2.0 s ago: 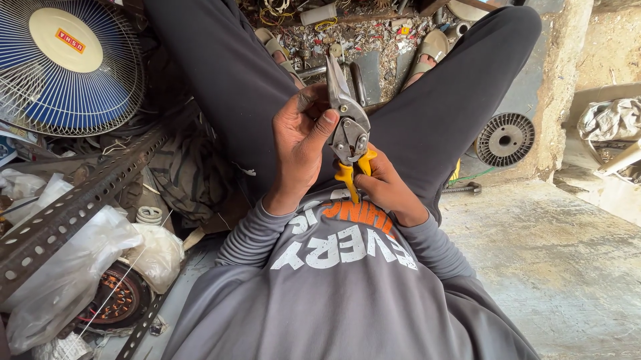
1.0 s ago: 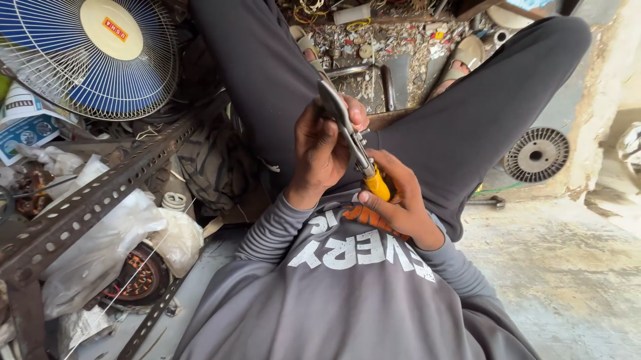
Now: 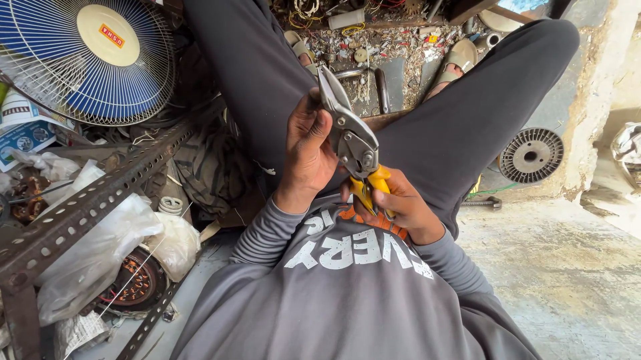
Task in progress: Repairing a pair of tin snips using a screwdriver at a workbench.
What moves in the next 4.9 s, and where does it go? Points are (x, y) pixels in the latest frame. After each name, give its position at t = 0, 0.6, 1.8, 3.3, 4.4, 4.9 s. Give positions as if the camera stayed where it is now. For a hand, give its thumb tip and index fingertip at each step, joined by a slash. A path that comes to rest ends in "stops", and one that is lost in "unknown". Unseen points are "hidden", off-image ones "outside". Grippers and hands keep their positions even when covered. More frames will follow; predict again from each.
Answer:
yellow-handled tin snips: (357, 150) (364, 149) (367, 156) (357, 152) (351, 169) (352, 168)
left hand: (324, 114)/(330, 96) (333, 123)/(332, 100) (350, 115)/(350, 116) (322, 115)/(339, 108) (336, 153)/(323, 140) (339, 147)/(323, 134)
right hand: (376, 194)/(344, 172) (401, 184)/(359, 191) (367, 183)/(363, 163) (352, 185)/(356, 172) (357, 184)/(361, 165) (352, 183)/(363, 169)

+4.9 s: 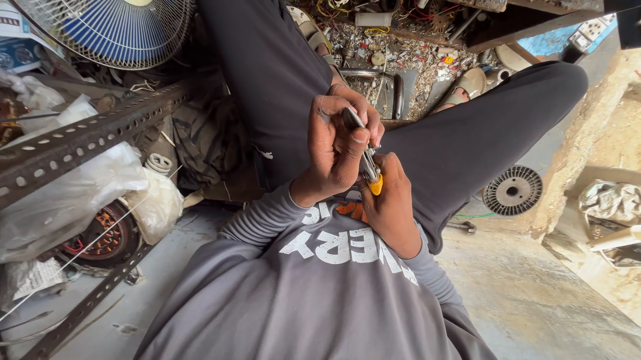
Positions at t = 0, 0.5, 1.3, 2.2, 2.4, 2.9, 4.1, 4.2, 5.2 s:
yellow-handled tin snips: (367, 158) (365, 151) (363, 149) (372, 149) (373, 152) (377, 155) (375, 110) (374, 107) (338, 119)
left hand: (366, 131)/(353, 115) (348, 119)/(350, 102) (346, 103)/(358, 90) (363, 114)/(370, 94) (379, 128)/(372, 102) (380, 136)/(371, 108) (363, 85)/(379, 87) (362, 80)/(378, 86) (331, 87)/(345, 91)
right hand: (358, 175)/(373, 164) (360, 174)/(374, 166) (352, 180)/(362, 175) (350, 179)/(357, 151) (352, 179)/(358, 151) (358, 172)/(369, 150) (350, 150)/(351, 138) (349, 148)/(354, 124) outside

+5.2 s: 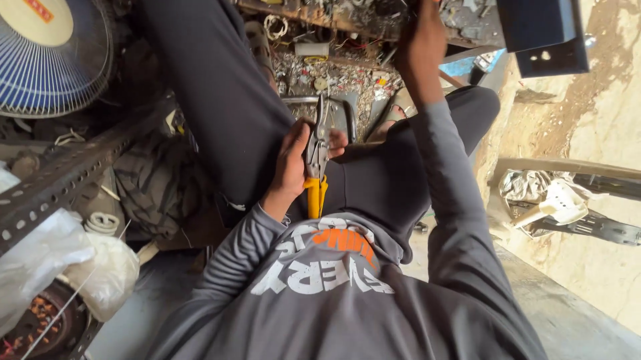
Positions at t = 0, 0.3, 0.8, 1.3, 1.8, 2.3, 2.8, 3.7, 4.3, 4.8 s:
yellow-handled tin snips: (317, 155) (330, 143) (343, 142) (342, 144) (340, 143) (338, 143) (332, 140) (331, 141) (330, 142) (336, 135)
thin metal screwdriver: hidden (400, 117) (384, 148) (381, 146) (378, 143) (380, 141) (369, 130) (363, 136) hidden hidden
left hand: (305, 125)/(318, 126) (337, 142)/(334, 126) (348, 145)/(347, 132) (349, 145)/(347, 133) (347, 146)/(348, 132) (345, 146)/(345, 130) (340, 140)/(336, 122) (339, 145)/(336, 127) (338, 143)/(334, 126) (333, 128)/(334, 105)
right hand: (410, 23)/(415, 5) (411, 134)/(407, 131) (397, 163)/(401, 151) (396, 159)/(398, 150) (405, 163)/(391, 139) (396, 157)/(391, 148) (390, 149)/(392, 134) (385, 156)/(384, 137) (393, 125)/(392, 122) unknown

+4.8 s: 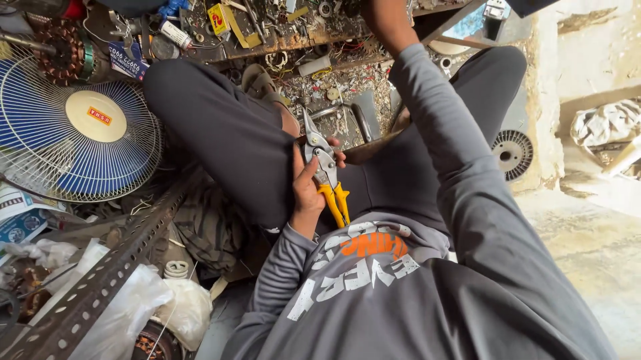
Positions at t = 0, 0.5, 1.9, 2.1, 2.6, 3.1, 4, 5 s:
yellow-handled tin snips: (322, 162) (323, 165) (329, 157) (336, 162) (336, 166) (336, 169) (348, 129) (362, 124)
left hand: (315, 157)/(314, 134) (305, 158)/(314, 134) (320, 151)/(310, 130) (319, 156)/(311, 136) (322, 158)/(320, 140) (319, 158)/(319, 142) (353, 172)/(339, 163) (344, 146)/(340, 142)

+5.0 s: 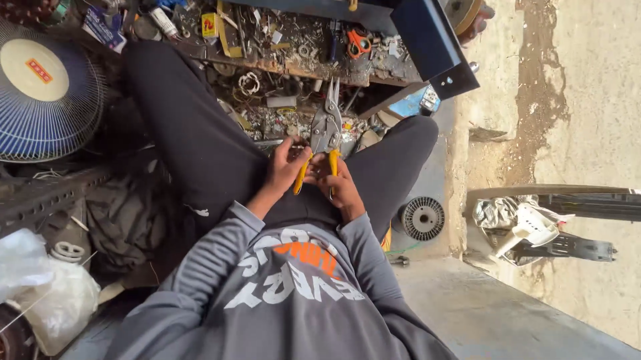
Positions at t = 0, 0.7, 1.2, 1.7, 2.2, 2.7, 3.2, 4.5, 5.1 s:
yellow-handled tin snips: (325, 135) (324, 169) (317, 165) (318, 154) (302, 146) (305, 150) (309, 160) (299, 139) (290, 147)
left hand: (307, 150)/(304, 148) (297, 144)/(307, 140) (290, 136)/(303, 137) (285, 131)/(298, 129) (271, 128)/(306, 126) (282, 135)/(310, 132) (290, 146)/(310, 150) (273, 126)/(306, 120) (266, 127)/(297, 119)
right hand: (323, 183)/(316, 159) (321, 215)/(318, 201) (319, 198)/(307, 188) (314, 199)/(308, 174) (292, 195)/(299, 172) (307, 146)/(308, 134) (308, 146)/(307, 135) (310, 150)/(318, 112) (335, 137)/(328, 100)

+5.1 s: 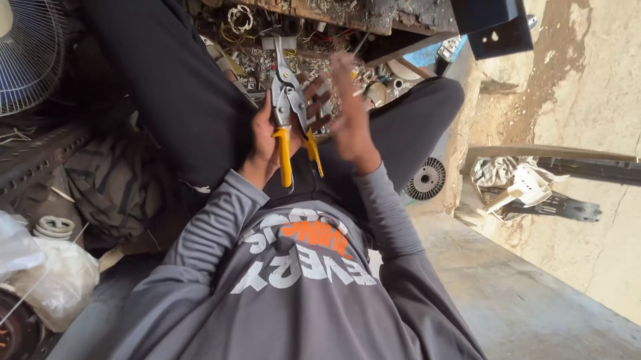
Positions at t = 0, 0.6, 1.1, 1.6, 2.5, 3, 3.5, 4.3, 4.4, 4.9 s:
yellow-handled tin snips: (288, 105) (297, 114) (302, 121) (302, 121) (302, 121) (302, 121) (302, 121) hidden hidden hidden
left hand: (265, 91)/(302, 81) (284, 87)/(287, 76) (148, 61)/(67, 14) (77, 43)/outside (71, 2)/outside (338, 71)/(334, 57) (327, 66)/(326, 78) (329, 75)/(327, 89) (329, 74)/(325, 88) (321, 74)/(319, 87)
right hand: (349, 109)/(341, 60) (298, 92)/(283, 71) (409, 67)/(387, 43) (334, 115)/(331, 111) (314, 120)/(318, 125) (353, 86)/(345, 94) (361, 72)/(353, 82) (359, 58)/(354, 64) (358, 57)/(353, 61) (374, 53)/(363, 53)

